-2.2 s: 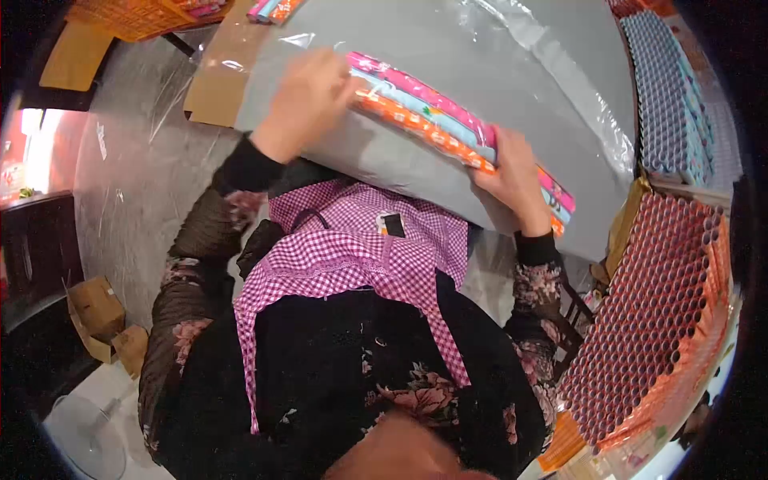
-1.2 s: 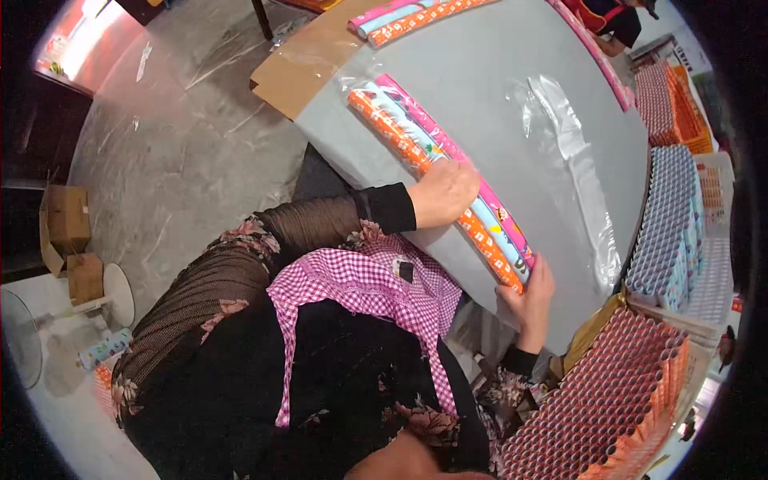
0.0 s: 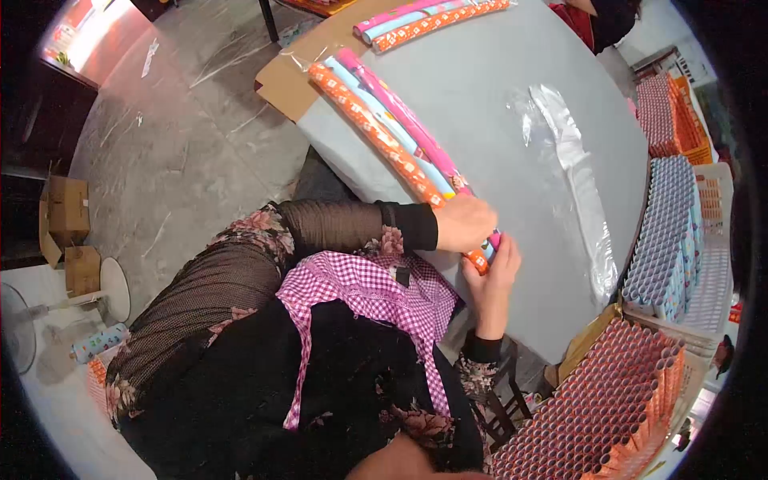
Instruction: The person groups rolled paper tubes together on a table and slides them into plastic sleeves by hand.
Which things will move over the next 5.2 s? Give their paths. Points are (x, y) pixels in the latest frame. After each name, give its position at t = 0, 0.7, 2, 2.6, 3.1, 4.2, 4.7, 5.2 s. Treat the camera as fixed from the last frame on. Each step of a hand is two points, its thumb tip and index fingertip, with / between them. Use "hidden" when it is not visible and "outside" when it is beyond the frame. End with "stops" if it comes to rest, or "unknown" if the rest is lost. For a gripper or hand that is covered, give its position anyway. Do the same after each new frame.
bundle of three wrapping paper rolls in a clear sleeve: (412, 148) (429, 164) (411, 156) (435, 176) (419, 159) (425, 145) stops
left hand: (476, 232)/(473, 227) (486, 259)/(485, 249) (497, 324)/(487, 319) (422, 205)/(473, 168) (409, 206)/(456, 160) (440, 202)/(473, 154) (444, 202)/(473, 154) (450, 206)/(480, 161)
right hand: (467, 260)/(504, 232) (486, 276)/(512, 255) (530, 299)/(496, 263) (536, 292)/(508, 257) (533, 294)/(514, 263) (539, 259)/(533, 245) (531, 255)/(528, 242) (515, 251)/(528, 244)

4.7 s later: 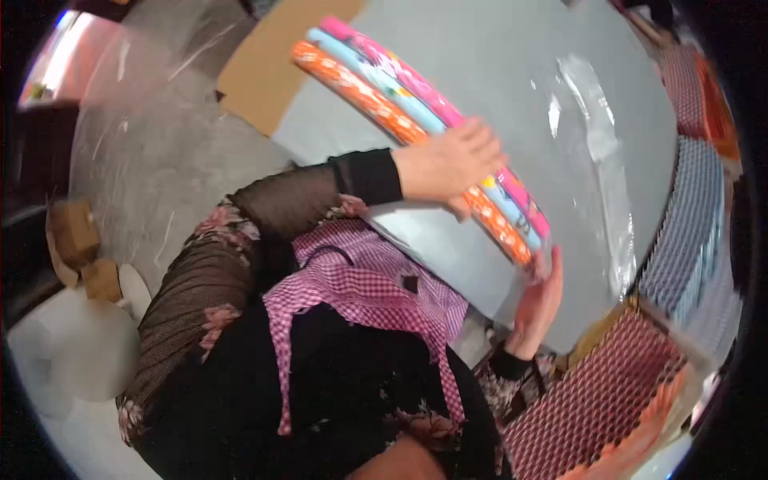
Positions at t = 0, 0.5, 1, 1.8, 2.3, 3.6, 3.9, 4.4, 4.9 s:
bundle of three wrapping paper rolls in a clear sleeve: (437, 132) (439, 132) (453, 142) (461, 143) (446, 127) (447, 139) (448, 136) (440, 129) (442, 132)
left hand: (462, 211)/(499, 156) (469, 217)/(506, 166) (470, 213)/(513, 164) (466, 213)/(512, 152) (474, 213)/(515, 155) (395, 81)/(413, 31) (406, 149)/(453, 89) (418, 165)/(459, 101) (421, 174)/(461, 107)
right hand: (554, 272)/(552, 248) (538, 265)/(552, 249) (521, 261)/(538, 242) (571, 289)/(572, 281) (549, 252)/(565, 237) (542, 275)/(546, 264) (529, 266)/(532, 260) (528, 255)/(519, 260) (538, 248)/(529, 255)

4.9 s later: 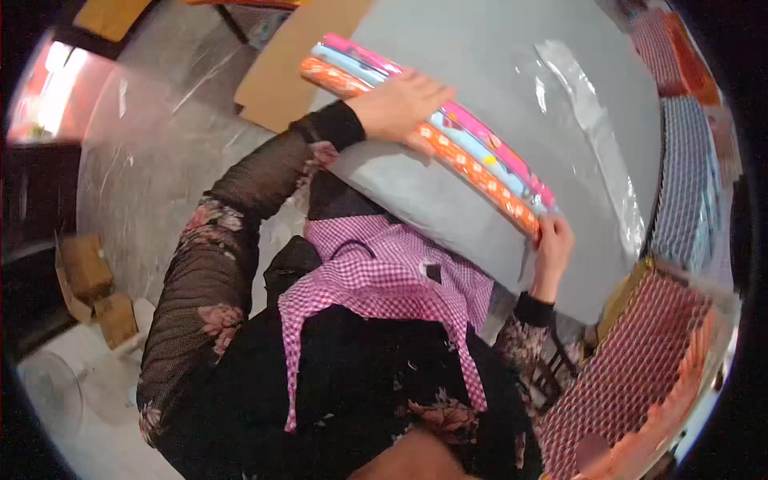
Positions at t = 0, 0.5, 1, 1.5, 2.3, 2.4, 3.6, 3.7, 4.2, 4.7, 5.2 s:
bundle of three wrapping paper rolls in a clear sleeve: (439, 120) (452, 132) (427, 117) (421, 121) (467, 139) (472, 141) (442, 131) (439, 130) (446, 139) (443, 138) (433, 130)
right hand: (545, 214)/(538, 223) (553, 202)/(544, 205) (554, 202)/(552, 217) (554, 202)/(558, 219) (583, 240)/(579, 240) (591, 248)/(587, 247) (565, 228)/(557, 225) (574, 227)/(560, 224) (554, 227)/(551, 219) (548, 221)/(544, 221) (551, 220)/(549, 224)

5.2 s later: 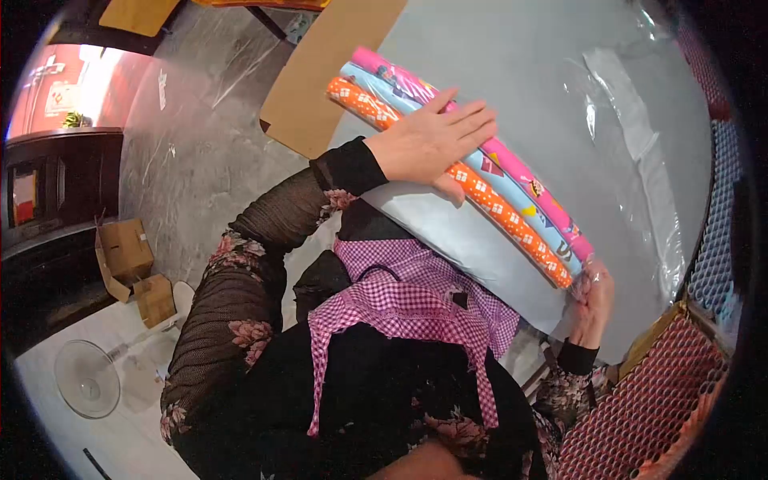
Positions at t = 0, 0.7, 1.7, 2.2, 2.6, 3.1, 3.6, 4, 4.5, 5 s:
bundle of three wrapping paper rolls in a clear sleeve: (473, 156) (473, 159) (488, 173) (476, 164) (471, 160) (470, 159) (484, 174) (495, 182) (487, 176) (472, 158)
right hand: (589, 260)/(586, 265) (589, 262)/(588, 268) (578, 276)/(573, 273) (576, 279)/(573, 286) (580, 277)/(580, 286) (585, 273)/(585, 281) (580, 272)/(573, 272) (577, 272)/(574, 278) (574, 279)/(567, 279) (567, 285)/(560, 290)

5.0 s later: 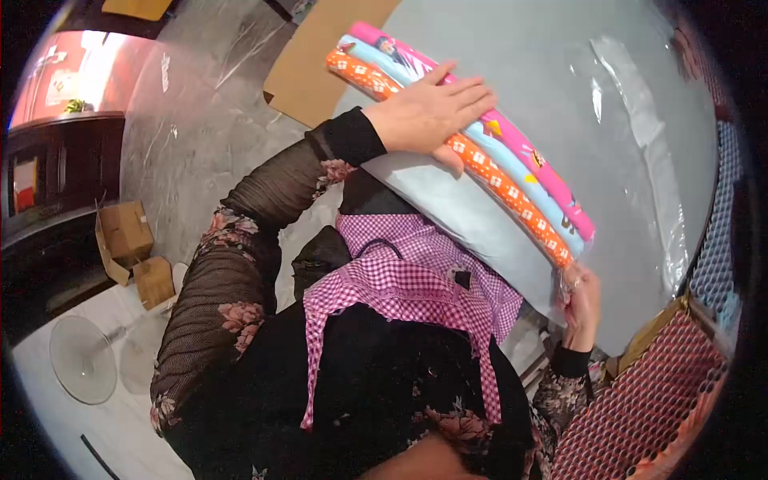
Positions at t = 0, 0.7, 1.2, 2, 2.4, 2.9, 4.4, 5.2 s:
bundle of three wrapping paper rolls in a clear sleeve: (474, 130) (472, 131) (485, 137) (490, 140) (477, 130) (488, 145) (495, 152) (495, 148)
left hand: (458, 170)/(491, 97) (457, 169)/(493, 102) (458, 161)/(497, 99) (453, 150)/(491, 92) (456, 160)/(481, 96) (493, 187)/(509, 138) (523, 200)/(515, 173) (452, 31)/(449, 16)
right hand: (567, 262)/(561, 267) (576, 256)/(572, 265) (589, 259)/(583, 249) (564, 252)/(589, 217) (569, 251)/(590, 221) (538, 299)/(536, 301) (507, 304)/(506, 297) (508, 305)/(507, 295)

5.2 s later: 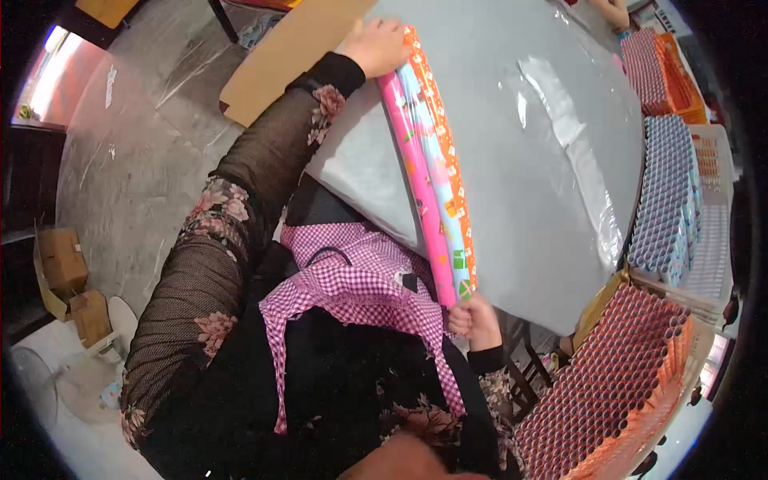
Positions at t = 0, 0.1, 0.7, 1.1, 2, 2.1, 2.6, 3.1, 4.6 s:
bundle of three wrapping paper rolls in a clear sleeve: (434, 156) (434, 157) (435, 171) (434, 175) (433, 164) (439, 160) (432, 139) (439, 142) (451, 167)
left hand: (399, 50)/(396, 37) (398, 47)/(394, 31) (434, 121)/(442, 100) (444, 196)/(469, 160) (448, 197)/(469, 156) (448, 195)/(468, 151) (429, 187)/(443, 139) (462, 174)/(477, 132) (452, 188)/(470, 135)
right hand: (458, 303)/(456, 294) (459, 303)/(461, 300) (455, 303)/(453, 295) (452, 297)/(448, 297) (451, 293)/(442, 305) (461, 292)/(454, 303) (503, 266)/(502, 258) (509, 263)/(512, 243) (511, 249)/(519, 246)

